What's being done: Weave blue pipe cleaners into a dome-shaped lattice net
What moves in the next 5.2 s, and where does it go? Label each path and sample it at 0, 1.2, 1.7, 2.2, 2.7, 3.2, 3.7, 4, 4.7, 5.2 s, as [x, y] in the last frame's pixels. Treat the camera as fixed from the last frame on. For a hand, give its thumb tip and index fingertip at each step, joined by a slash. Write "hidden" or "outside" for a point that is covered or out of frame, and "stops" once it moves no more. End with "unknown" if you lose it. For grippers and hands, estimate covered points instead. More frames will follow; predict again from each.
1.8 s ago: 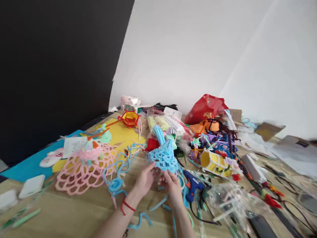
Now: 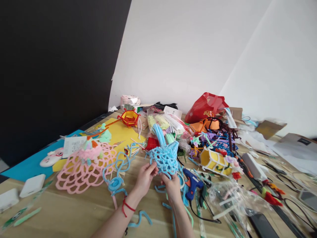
left hand: [157, 163]/[157, 169] [160, 167]/[161, 166] [158, 165]/[157, 163] [159, 168]/[161, 168] [158, 166]/[159, 169] [153, 162]/[158, 167] [151, 161]/[155, 171] [157, 170]/[159, 166] [155, 168]/[159, 165] [154, 167]/[157, 163]
right hand: [160, 173]/[162, 174] [166, 169]/[168, 182] [166, 170]/[165, 176] [169, 170]/[168, 174] [167, 172]/[166, 171] [165, 171]/[165, 176] [166, 170]/[167, 176] [166, 170]/[167, 177] [165, 169]/[167, 178] [173, 169]/[176, 166]

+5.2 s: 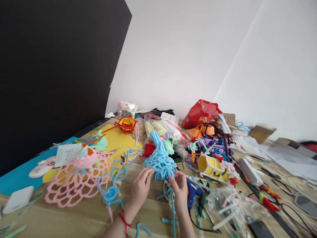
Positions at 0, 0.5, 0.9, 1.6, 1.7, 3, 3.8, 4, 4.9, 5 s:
left hand: [152, 174]/[155, 171] [151, 175]/[155, 171] [153, 178]/[159, 175] [154, 177]/[157, 174] [154, 178]/[159, 176] [151, 173]/[154, 172] [154, 177]/[159, 176] [153, 177]/[159, 176] [156, 177]/[160, 173] [156, 178]/[161, 174]
right hand: [171, 176]/[174, 173] [165, 177]/[163, 178] [166, 178]/[167, 178] [168, 180]/[173, 178] [165, 182]/[166, 177] [165, 178]/[162, 182] [165, 180]/[168, 178] [165, 180]/[167, 179] [168, 176]/[168, 175] [168, 176]/[168, 174]

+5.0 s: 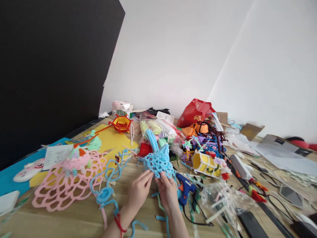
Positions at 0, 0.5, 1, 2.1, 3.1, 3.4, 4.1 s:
left hand: [151, 177]/[156, 172] [158, 177]/[157, 184] [159, 178]/[158, 180] [157, 179]/[157, 176] [158, 179]/[158, 176] [155, 175]/[154, 174] [155, 174]/[155, 181]
right hand: [163, 173]/[163, 172] [163, 174]/[163, 176] [161, 174]/[160, 174] [161, 173]/[161, 174] [167, 173]/[167, 171] [164, 173]/[163, 170] [155, 180]/[155, 186]

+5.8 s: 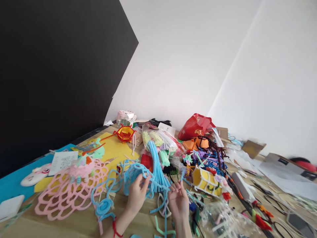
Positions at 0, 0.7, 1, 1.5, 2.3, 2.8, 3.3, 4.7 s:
blue pipe cleaner lattice dome: [137, 178] [139, 182] [140, 183] stops
left hand: [151, 178]/[151, 178] [153, 186]/[154, 185] [154, 189]/[155, 187] [155, 192]/[156, 197] [153, 189]/[150, 178] [153, 190]/[152, 182] [153, 187]/[154, 189] [152, 188]/[152, 194]
right hand: [180, 183]/[178, 184] [168, 191]/[170, 198] [167, 193]/[169, 201] [169, 189]/[168, 193] [156, 213]/[153, 208] [156, 204]/[153, 204] [153, 199]/[153, 186] [154, 202]/[147, 195]

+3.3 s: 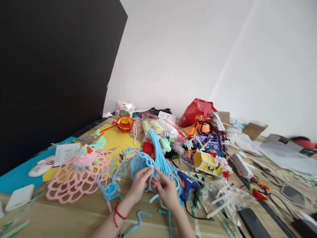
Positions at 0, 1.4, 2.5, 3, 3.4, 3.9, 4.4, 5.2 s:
left hand: [154, 170]/[156, 172] [153, 171]/[154, 176] [152, 167]/[152, 171] [151, 166]/[151, 170] [154, 170]/[154, 175] [155, 172]/[157, 176] [156, 177]/[158, 179] [153, 175]/[155, 177]
right hand: [156, 181]/[155, 170] [156, 183]/[149, 177] [168, 174]/[162, 175] [191, 170]/[191, 166] [163, 178]/[160, 185] [162, 177]/[161, 186] [161, 177]/[162, 190] [156, 183]/[156, 172]

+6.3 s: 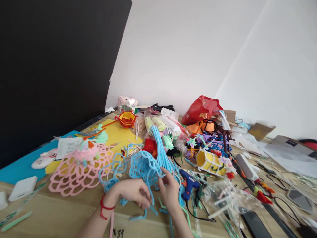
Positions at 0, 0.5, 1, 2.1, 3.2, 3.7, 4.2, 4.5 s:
blue pipe cleaner lattice dome: [145, 166] [145, 167] [142, 169] [142, 172] stops
left hand: [151, 208]/[149, 208] [156, 174]/[153, 182] [154, 182]/[149, 189] [156, 170]/[156, 169] [156, 171]/[154, 178] [157, 172]/[153, 178] [156, 170]/[155, 174] [156, 170]/[154, 174]
right hand: [159, 177]/[160, 169] [161, 176]/[163, 167] [160, 175]/[159, 188] [159, 178]/[154, 178] [160, 176]/[156, 175] [160, 176]/[155, 177] [160, 176]/[155, 178] [158, 179]/[153, 180]

